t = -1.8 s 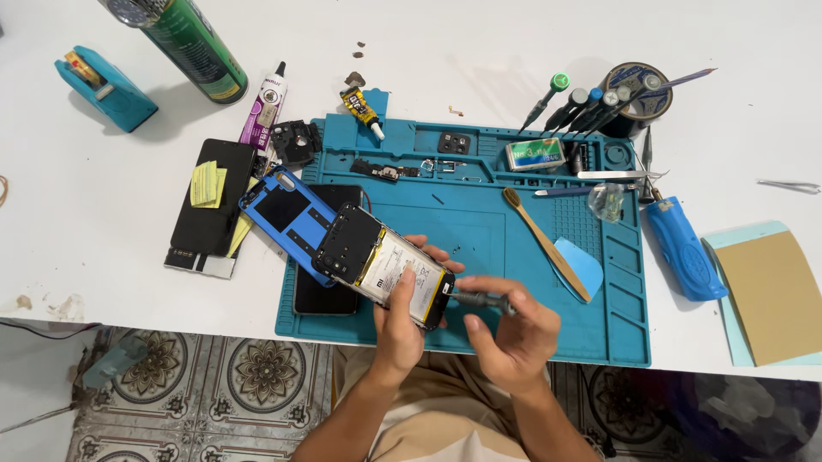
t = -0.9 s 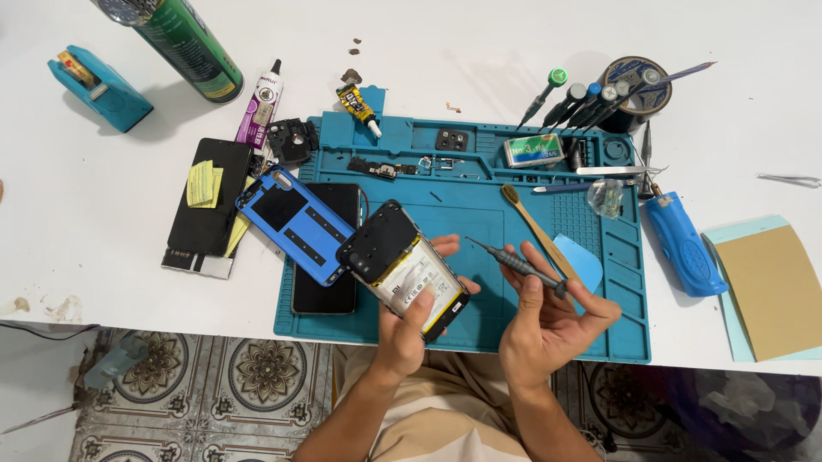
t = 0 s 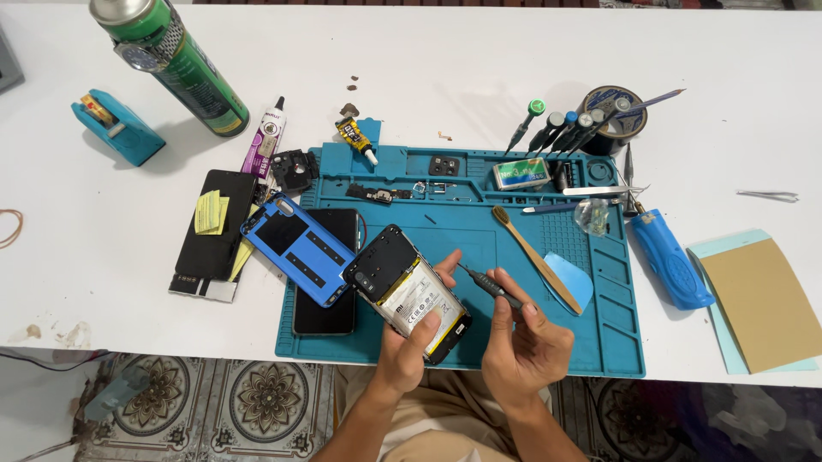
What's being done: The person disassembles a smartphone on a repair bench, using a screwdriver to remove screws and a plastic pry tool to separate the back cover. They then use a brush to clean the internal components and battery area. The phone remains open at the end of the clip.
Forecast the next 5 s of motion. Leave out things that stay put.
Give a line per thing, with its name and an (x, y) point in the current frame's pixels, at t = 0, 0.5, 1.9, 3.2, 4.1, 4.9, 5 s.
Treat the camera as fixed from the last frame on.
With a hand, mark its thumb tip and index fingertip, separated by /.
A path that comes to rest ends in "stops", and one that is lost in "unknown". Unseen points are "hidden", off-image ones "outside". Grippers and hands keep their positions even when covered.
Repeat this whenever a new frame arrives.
opened smartphone with exposed battery: (407, 294) (374, 290) (349, 297) stops
dark gray precision screwdriver: (493, 287) (508, 296) (455, 321) (438, 319) (435, 345) (438, 330) (442, 323)
left hand: (434, 315)/(439, 270) (399, 292)/(407, 262) (362, 289)/(374, 255) stops
right hand: (500, 303)/(526, 304) (518, 306)/(552, 320) (454, 326)/(495, 317) (433, 327)/(459, 309) (439, 364)/(434, 362) (440, 344)/(450, 330) (436, 342)/(458, 321)

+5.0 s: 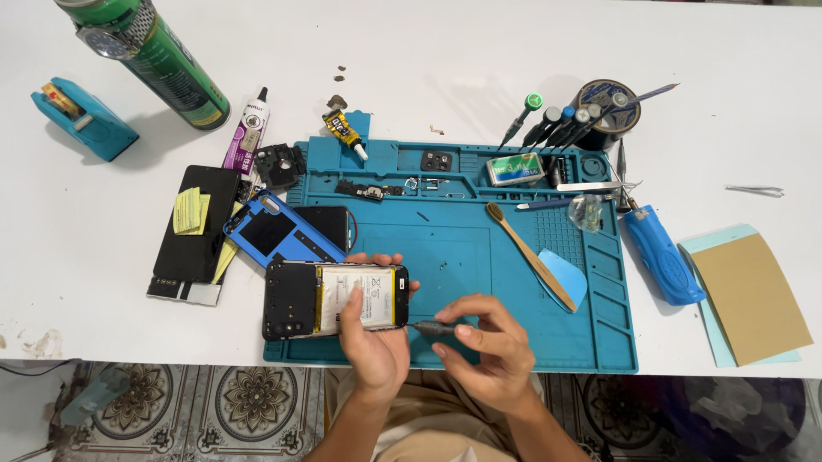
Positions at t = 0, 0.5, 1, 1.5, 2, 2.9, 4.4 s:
opened smartphone with exposed battery: (337, 299) (339, 294) (326, 296) (329, 295) (330, 296) (332, 316) (340, 329)
left hand: (356, 289)/(363, 255) (356, 293)/(367, 256) (348, 293)/(364, 257) (352, 293)/(363, 258) (357, 289)/(361, 257) (364, 296)/(358, 263) (377, 301)/(367, 266)
right hand: (434, 348)/(459, 328) (435, 338)/(471, 324) (431, 334)/(463, 320) (447, 333)/(486, 323) (451, 331)/(490, 324) (441, 326)/(482, 304) (446, 353)/(452, 307)

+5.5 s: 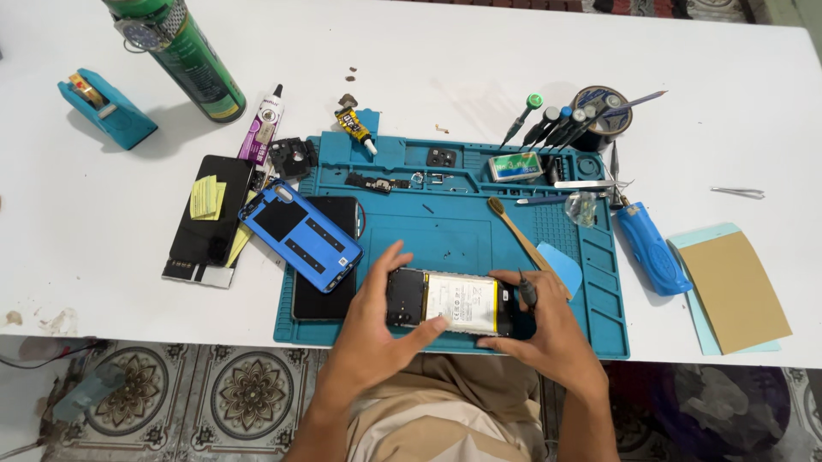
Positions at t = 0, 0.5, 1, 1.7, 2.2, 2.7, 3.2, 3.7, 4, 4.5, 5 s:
opened smartphone with exposed battery: (450, 303) (409, 298) (409, 298) (409, 298) (427, 297) (428, 297) (432, 293) stops
dark gray precision screwdriver: (527, 294) (521, 292) (500, 293) (516, 282) (541, 304) (530, 297) (521, 308) (520, 317) (509, 322) stops
left hand: (443, 321)/(396, 244) outside/(544, 283) outside/(576, 323) outside/(513, 338) (486, 339)/(467, 273) (483, 347)/(471, 283) (485, 341)/(476, 283) (491, 342)/(477, 283) (507, 341)/(503, 307) (508, 337)/(507, 317) (509, 336)/(508, 314)
right hand: (478, 349)/(502, 279) (489, 317)/(506, 263) (491, 311)/(500, 277) (509, 299)/(506, 288) (537, 312)/(548, 293) (524, 309)/(562, 281) (515, 318)/(549, 294) (519, 325)/(546, 302) (509, 328)/(529, 309) (747, 397)/(699, 418) outside

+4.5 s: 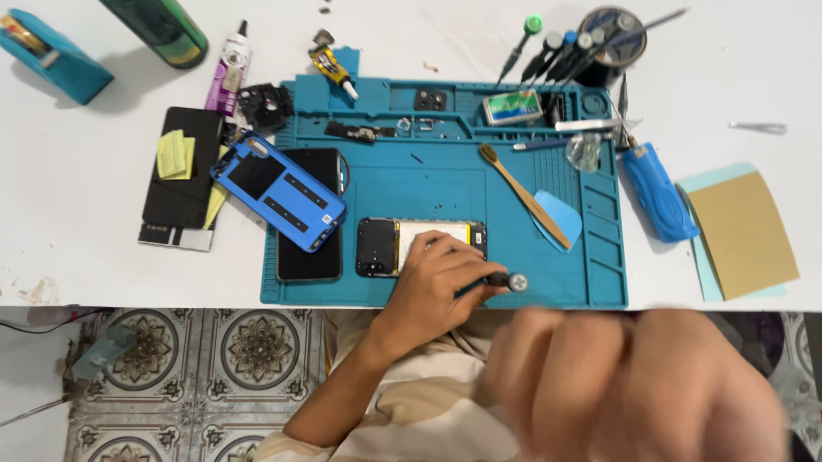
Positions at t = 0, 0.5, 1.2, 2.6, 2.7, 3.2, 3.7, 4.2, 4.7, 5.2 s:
dark gray precision screwdriver: (498, 280) (497, 278) (497, 278) (489, 278) (487, 281) (516, 273) (499, 220) stops
left hand: (499, 294)/(498, 273) (500, 293)/(499, 270) (501, 295)/(499, 270) (445, 288)/(467, 274) (444, 298)/(469, 265) (395, 260)/(402, 268) (455, 233)/(442, 199) (457, 250)/(455, 218) (454, 236)/(435, 195) (448, 224)/(423, 200)
right hand: (770, 368)/(707, 389) (491, 456)/outside (499, 431)/(518, 457) (483, 291)/(489, 264) (483, 293)/(488, 264) (526, 277)/(539, 253) (531, 232)/(532, 219) (531, 234)/(531, 218) (530, 227)/(529, 214) (527, 228)/(529, 214)

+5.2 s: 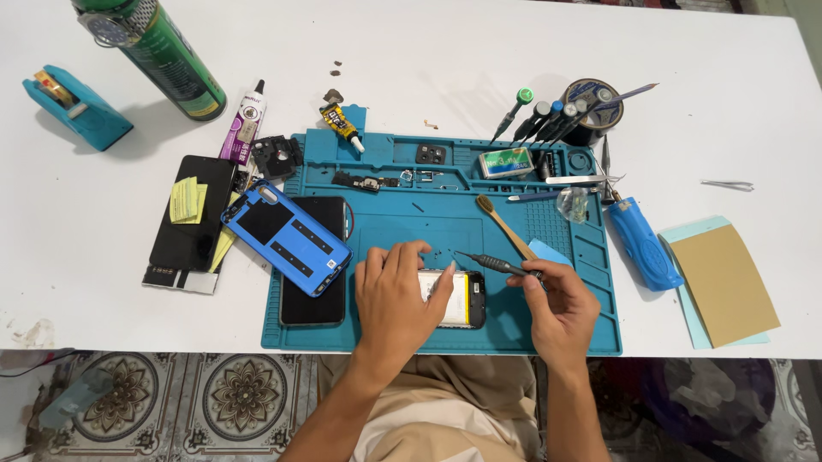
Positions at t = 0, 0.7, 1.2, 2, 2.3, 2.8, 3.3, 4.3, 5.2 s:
dark gray precision screwdriver: (498, 264) (460, 251) (471, 271) (491, 263) (511, 258) (521, 260) (534, 263) (564, 301) (553, 285)
left hand: (452, 272)/(428, 250) (432, 281)/(415, 249) (430, 275)/(419, 248) (494, 279)/(453, 233) (512, 295)/(462, 236) (512, 301)/(487, 256) (500, 288)/(477, 255) (477, 331)/(444, 261) (474, 340)/(439, 269)
right hand: (525, 277)/(526, 263) (478, 282)/(477, 264) (497, 290)/(497, 273) (521, 276)/(519, 262) (540, 268)/(540, 256) (544, 270)/(547, 260) (561, 273)/(563, 263) (589, 312)/(587, 288) (549, 278)/(565, 261)

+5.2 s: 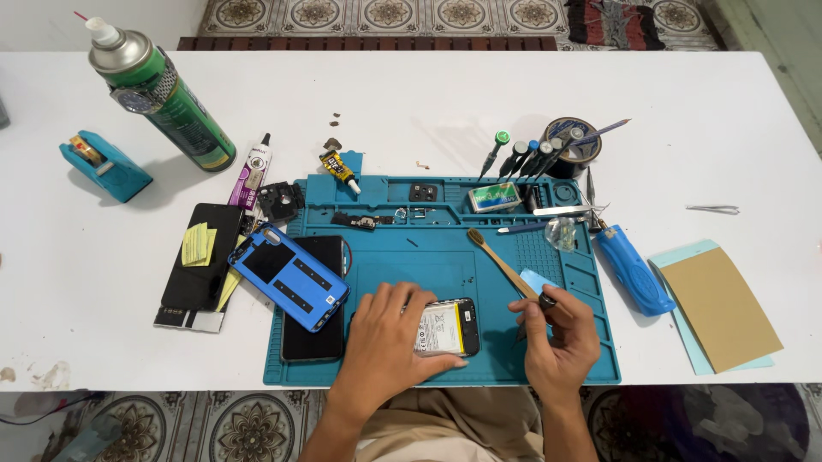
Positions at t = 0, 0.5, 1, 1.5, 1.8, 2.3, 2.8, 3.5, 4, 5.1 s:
opened smartphone with exposed battery: (416, 330) (404, 316) (429, 321) (429, 322) (428, 320) (427, 321) (427, 327) (428, 332) (428, 331) (427, 338)
dark gray precision screwdriver: (536, 312) (541, 319) (560, 324) (523, 331) (513, 330) (499, 334) (504, 351) (499, 355) (498, 358) (505, 364)
left hand: (462, 368)/(427, 300) (445, 358)/(406, 272) (454, 364)/(458, 287) (452, 361)/(456, 294) (466, 374)/(459, 290) (487, 368)/(476, 298) (486, 364)/(482, 306) (488, 371)/(485, 316) (481, 370)/(483, 316) (496, 410)/(486, 350)
right hand: (532, 305)/(545, 288) (548, 305)/(564, 289) (574, 315)/(597, 308) (538, 330)/(559, 320) (521, 329)/(541, 312) (498, 334)/(518, 320) (485, 351)/(512, 333) (488, 365)/(516, 338) (492, 361)/(518, 344) (513, 363)/(526, 354)

